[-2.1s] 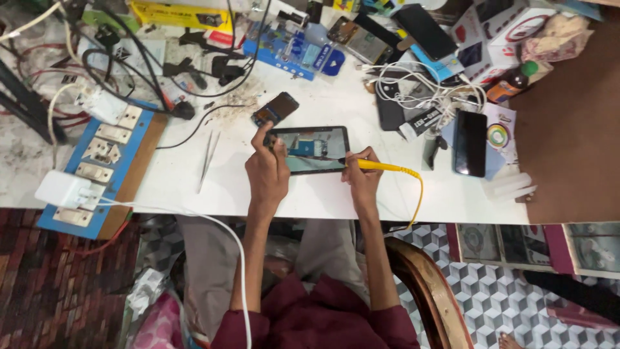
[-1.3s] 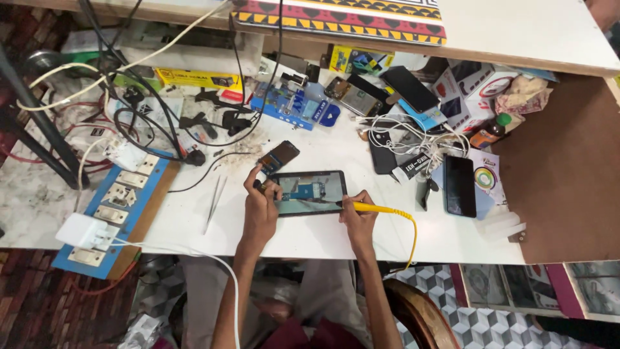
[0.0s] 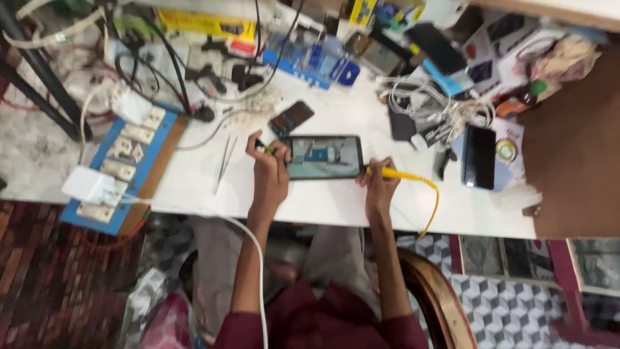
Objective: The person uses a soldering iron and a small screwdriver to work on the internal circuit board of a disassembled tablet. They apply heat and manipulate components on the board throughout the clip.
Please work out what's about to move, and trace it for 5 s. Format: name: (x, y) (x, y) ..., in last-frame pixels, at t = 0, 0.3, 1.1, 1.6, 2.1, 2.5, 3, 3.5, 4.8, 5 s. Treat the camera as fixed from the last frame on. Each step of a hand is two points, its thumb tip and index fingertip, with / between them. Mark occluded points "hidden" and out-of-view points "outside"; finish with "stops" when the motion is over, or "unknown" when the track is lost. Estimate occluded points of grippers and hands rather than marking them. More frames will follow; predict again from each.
left hand: (280, 148)/(266, 134) (282, 150)/(264, 132) (278, 154)/(263, 134) (277, 153)/(265, 133) (277, 160)/(265, 136) (276, 154)/(264, 136) (275, 158)/(264, 136) (277, 155)/(264, 138) stops
right hand: (374, 159)/(377, 172) (371, 158)/(374, 169) (367, 160)/(370, 171) (361, 162)/(367, 172) (364, 160)/(372, 180) (360, 160)/(366, 174) (368, 159)/(370, 172) (362, 160)/(369, 172) (374, 158)/(376, 167) (373, 161)/(376, 167)

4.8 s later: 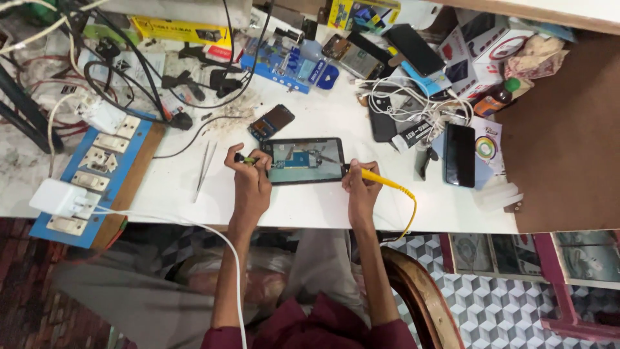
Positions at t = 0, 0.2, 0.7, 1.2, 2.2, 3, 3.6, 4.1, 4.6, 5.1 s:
yellow soldering iron: (366, 174) (366, 175) (365, 174) (366, 175) (363, 181) (361, 181) (360, 180) (369, 183) (374, 186) (376, 186)
right hand: (354, 162)/(357, 171) (354, 165)/(357, 170) (353, 164)/(357, 172) (358, 166)/(358, 171) (350, 169)/(354, 181) (348, 169)/(352, 181) (347, 169)/(350, 178) (359, 170)/(362, 180) (363, 171)/(368, 182) (365, 171)/(370, 182)

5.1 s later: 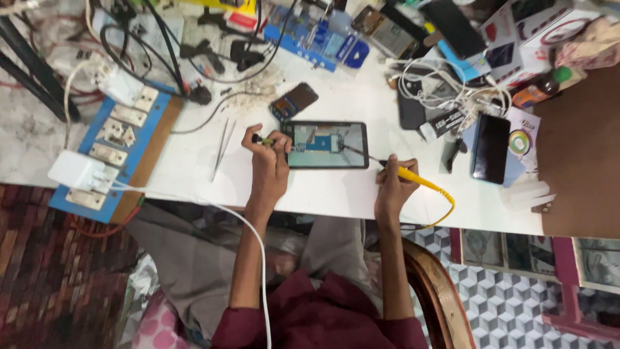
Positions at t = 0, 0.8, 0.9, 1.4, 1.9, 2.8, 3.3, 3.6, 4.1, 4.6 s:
left hand: (280, 139)/(267, 130) (381, 240)/(376, 231) (397, 262)/(393, 250) (397, 293)/(394, 272) (375, 274)/(381, 266) (268, 141)/(270, 129) (264, 137)/(273, 128) (263, 137)/(273, 134) stops
right hand: (393, 156)/(397, 168) (393, 155)/(397, 165) (394, 153)/(397, 165) (395, 153)/(397, 165) (400, 158)/(402, 168) (409, 160)/(402, 164) (394, 158)/(396, 167) stops

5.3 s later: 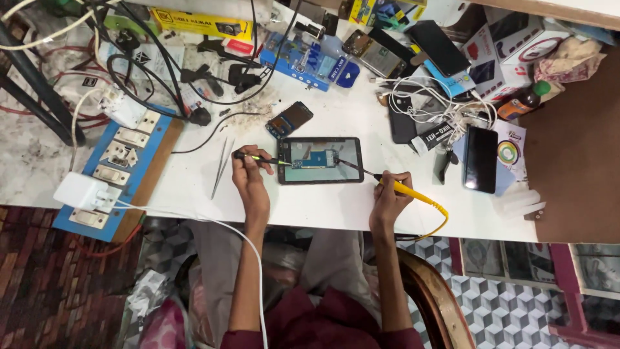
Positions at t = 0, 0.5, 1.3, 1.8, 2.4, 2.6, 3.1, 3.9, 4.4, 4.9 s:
blue circuit board: (317, 159) (317, 159) (304, 165) (309, 163) (316, 166) (316, 167) (312, 166) stops
left hand: (248, 154)/(259, 151) (239, 151)/(248, 148) (254, 146)/(263, 143) (260, 152)/(269, 150) (248, 156)/(257, 155) (249, 155)/(259, 154) (262, 157)/(272, 158) stops

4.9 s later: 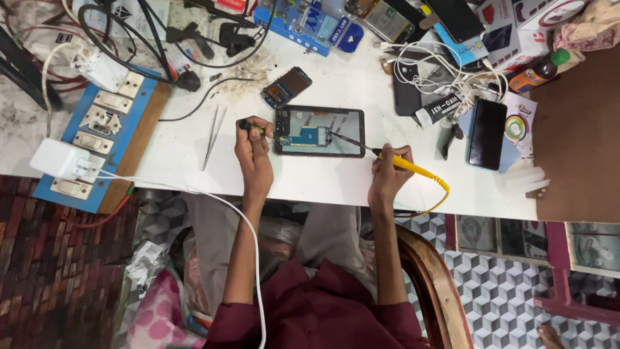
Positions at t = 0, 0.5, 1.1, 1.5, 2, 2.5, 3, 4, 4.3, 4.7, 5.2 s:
left hand: (255, 126)/(265, 128) (253, 127)/(263, 128) (253, 125)/(265, 129) (254, 126)/(265, 128) (253, 125)/(265, 129) (254, 124)/(265, 130) (253, 125)/(265, 128) (244, 125)/(255, 124) (248, 129)/(257, 128) (237, 129)/(249, 129) (243, 129)/(252, 129)
right hand: (387, 145)/(390, 157) (385, 145)/(388, 156) (386, 144)/(387, 156) (383, 143)/(386, 155) (385, 144)/(387, 156) (385, 144)/(388, 157) (383, 143)/(385, 156) (395, 143)/(392, 142) (399, 141)/(394, 146) (407, 149)/(398, 140) (388, 145)/(391, 154)

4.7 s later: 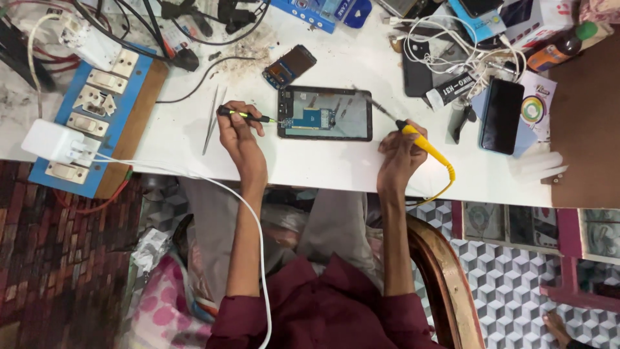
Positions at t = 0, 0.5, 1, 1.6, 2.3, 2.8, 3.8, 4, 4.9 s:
yellow soldering iron: (415, 136) (407, 142) (403, 146) (400, 144) (398, 146) (399, 148) (395, 145) stops
small black and green screwdriver: (244, 115) (248, 113) (250, 115) (253, 113) (256, 110) (248, 112) (257, 117) stops
left hand: (234, 110)/(247, 109) (240, 110)/(251, 109) (243, 107)/(253, 107) (245, 107)/(256, 106) (255, 108)/(263, 101) (242, 109)/(249, 103) (250, 106)/(258, 98) (241, 106)/(249, 99) (250, 105)/(257, 103)
right hand: (415, 131)/(406, 122) (394, 127)/(398, 137) (389, 130)/(397, 142) (387, 130)/(399, 142) (384, 131)/(395, 141) (386, 134)/(397, 145) (380, 129)/(389, 144) stops

